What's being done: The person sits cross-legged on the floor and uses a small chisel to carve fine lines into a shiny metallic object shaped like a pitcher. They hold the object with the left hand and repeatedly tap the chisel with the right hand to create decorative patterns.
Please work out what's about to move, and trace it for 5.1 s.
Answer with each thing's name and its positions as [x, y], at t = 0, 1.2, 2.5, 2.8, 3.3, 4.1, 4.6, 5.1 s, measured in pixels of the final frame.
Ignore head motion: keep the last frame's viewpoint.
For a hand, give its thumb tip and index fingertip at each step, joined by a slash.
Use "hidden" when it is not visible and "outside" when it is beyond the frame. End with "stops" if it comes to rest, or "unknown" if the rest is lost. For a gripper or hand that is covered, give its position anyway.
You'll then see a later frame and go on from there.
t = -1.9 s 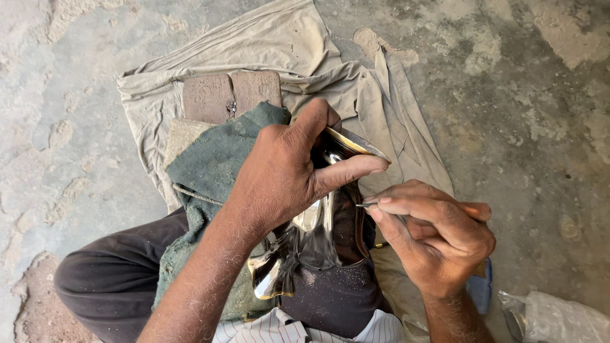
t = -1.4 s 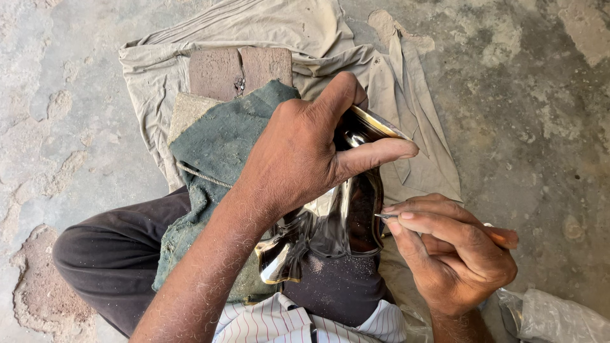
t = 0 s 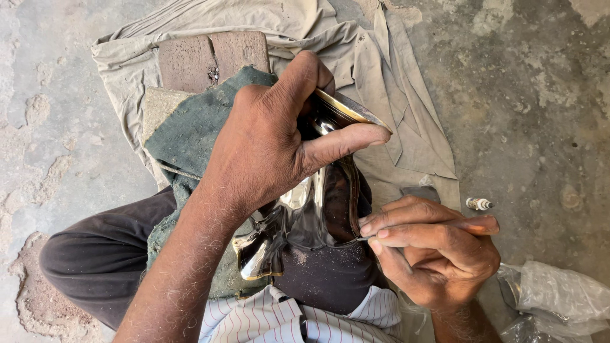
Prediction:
shiny metal pitcher-shaped vase: [315, 195] [291, 190] [288, 193] [295, 194] [294, 194] [292, 193] [294, 192] [303, 193]
small chisel with orange wooden handle: [429, 230] [399, 265] [378, 161] [382, 151] [382, 151] [403, 200] [407, 206] [411, 182]
left hand: [374, 142]/[312, 103] [239, 103]/[258, 91] [288, 116]/[272, 66] [308, 119]/[286, 68] [310, 119]/[284, 68] [320, 124]/[287, 67] [326, 122]/[287, 66] [337, 130]/[300, 74]
right hand: [376, 236]/[389, 234] [356, 279]/[366, 269] [329, 168]/[341, 158] [333, 155]/[345, 138] [329, 155]/[342, 141] [353, 202]/[364, 191] [366, 218]/[374, 213] [362, 186]/[376, 177]

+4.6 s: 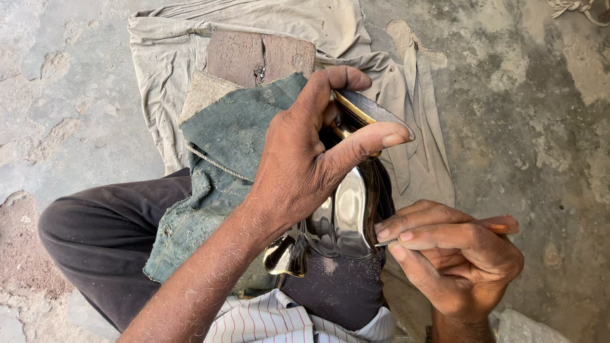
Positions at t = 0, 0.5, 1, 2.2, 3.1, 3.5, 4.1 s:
shiny metal pitcher-shaped vase: [343, 200] [349, 203] [356, 203] [359, 206] [352, 204] [337, 168] [306, 209]
small chisel with orange wooden handle: [446, 233] [453, 212] [454, 187] [455, 233] [497, 251] [438, 256] [429, 84]
left hand: [397, 141]/[359, 81] [401, 150]/[365, 92] [412, 150]/[362, 88] [423, 146]/[372, 85] [417, 136]/[363, 79] [268, 103]/[266, 109] [288, 276]/[277, 226]
right hand: [400, 238]/[414, 235] [401, 207]/[420, 201] [400, 176]/[419, 166] [400, 226]/[417, 227] [472, 257]/[483, 252] [447, 249]/[457, 238] [403, 83]/[407, 83]

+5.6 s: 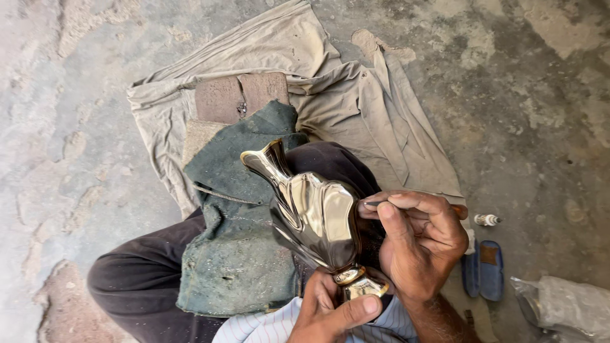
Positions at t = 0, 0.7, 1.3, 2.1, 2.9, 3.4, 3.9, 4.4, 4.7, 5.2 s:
shiny metal pitcher-shaped vase: [317, 219] [299, 227] [310, 218] [323, 215] [316, 215] [307, 220] [301, 223] [307, 222] [319, 216] [330, 213]
small chisel with orange wooden handle: [414, 207] [428, 226] [407, 217] [418, 214] [415, 230] [417, 253] [410, 261] [413, 234] [425, 210] [433, 205]
left hand: [367, 301]/[362, 269] [320, 293]/[354, 282] [348, 281]/[370, 260] [364, 280]/[382, 262] [361, 282]/[376, 262] [354, 285]/[369, 262] [343, 289]/[362, 267] [348, 284]/[365, 262] [371, 276]/[376, 255] [382, 274]/[386, 251]
right hand: [390, 204]/[396, 198] [385, 229]/[398, 216] [362, 213]/[375, 204] [376, 208]/[386, 200] [367, 232]/[379, 224] [371, 256]/[381, 248] [370, 265]/[378, 261] [370, 235]/[383, 225] [381, 203]/[391, 196] [388, 195]/[399, 188]

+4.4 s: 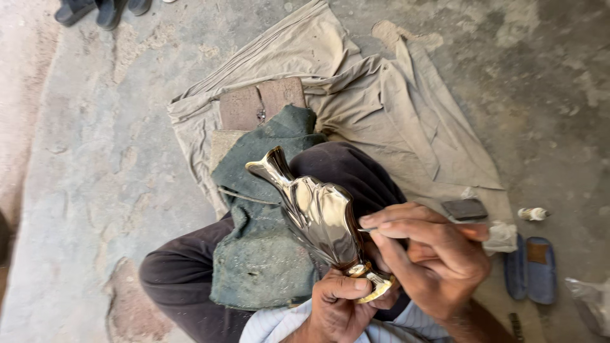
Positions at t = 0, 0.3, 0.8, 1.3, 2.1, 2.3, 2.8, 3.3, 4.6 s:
shiny metal pitcher-shaped vase: [322, 221] [336, 214] [347, 211] [351, 210] [347, 210] [361, 210] [395, 232] [372, 201] [338, 226]
small chisel with orange wooden handle: [424, 231] [437, 206] [443, 200] [450, 218] [452, 253] [474, 253] [474, 189] [324, 209] [440, 226]
left hand: [363, 281]/[382, 259] [389, 274]/[395, 253] [400, 271]/[406, 249] [402, 274]/[402, 245] [400, 274]/[408, 251] [407, 280]/[415, 264] [404, 328]/[434, 274] [359, 290]/[380, 296] [411, 332]/[406, 276]
right hand: [381, 232]/[392, 222] [391, 199]/[400, 192] [397, 191]/[408, 184] [406, 215]/[412, 209] [412, 247]/[420, 247] [439, 242]/[448, 243] [493, 202]/[496, 195] [292, 219]/[287, 214] [406, 226]/[416, 211]

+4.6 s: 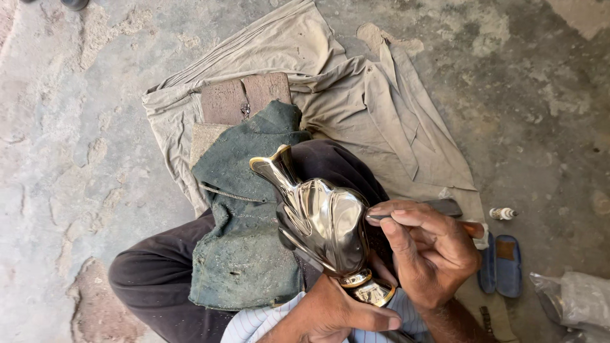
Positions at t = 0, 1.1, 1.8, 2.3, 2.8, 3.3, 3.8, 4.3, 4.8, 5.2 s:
shiny metal pitcher-shaped vase: [324, 224] [317, 224] [325, 220] [327, 219] [326, 218] [323, 217] [313, 221] [301, 224] [306, 222] [318, 216]
small chisel with orange wooden handle: [424, 224] [408, 231] [418, 226] [420, 230] [422, 237] [421, 245] [420, 262] [412, 270] [429, 240] [428, 211]
left hand: [395, 327]/[389, 273] [377, 322]/[367, 315] [379, 322]/[388, 277] [383, 320]/[391, 276] [386, 322]/[389, 280] [383, 325]/[387, 283] [372, 329]/[377, 286] [355, 333]/[364, 298] [365, 324]/[373, 277] [390, 305]/[386, 261]
right hand: [392, 224]/[401, 210] [361, 223]/[376, 218] [369, 220]/[382, 216] [369, 225]/[380, 219] [372, 235]/[381, 228] [371, 249]/[382, 240] [373, 267]/[382, 256] [365, 276]/[375, 267] [389, 242]/[401, 232] [385, 205]/[396, 197]

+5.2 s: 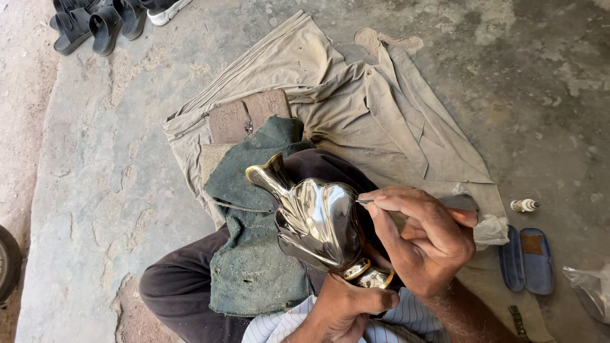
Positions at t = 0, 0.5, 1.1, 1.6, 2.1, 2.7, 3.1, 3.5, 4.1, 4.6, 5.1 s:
shiny metal pitcher-shaped vase: [319, 221] [321, 220] [315, 222] [314, 223] [315, 222] [323, 219] [340, 221] [348, 219] [318, 196] [334, 205] [333, 181]
small chisel with orange wooden handle: [417, 209] [412, 210] [411, 222] [417, 250] [419, 258] [428, 251] [429, 228] [458, 222] [362, 237] [406, 210] [386, 160]
left hand: [394, 304]/[389, 261] [395, 303]/[392, 256] [392, 304]/[386, 262] [393, 306]/[387, 271] [393, 305]/[389, 272] [403, 301]/[399, 263] [394, 287]/[391, 270] [390, 312]/[378, 271] [265, 220]/[269, 197] [316, 160]/[311, 137] [312, 128]/[326, 103]
right hand: [376, 207]/[384, 198] [374, 206]/[381, 197] [371, 228]/[376, 217] [378, 254]/[383, 244] [380, 259]/[387, 251] [400, 252]/[407, 246] [423, 244]/[422, 236] [449, 223]/[451, 214] [342, 240]/[348, 225] [375, 217]/[387, 205] [351, 171]/[358, 158]

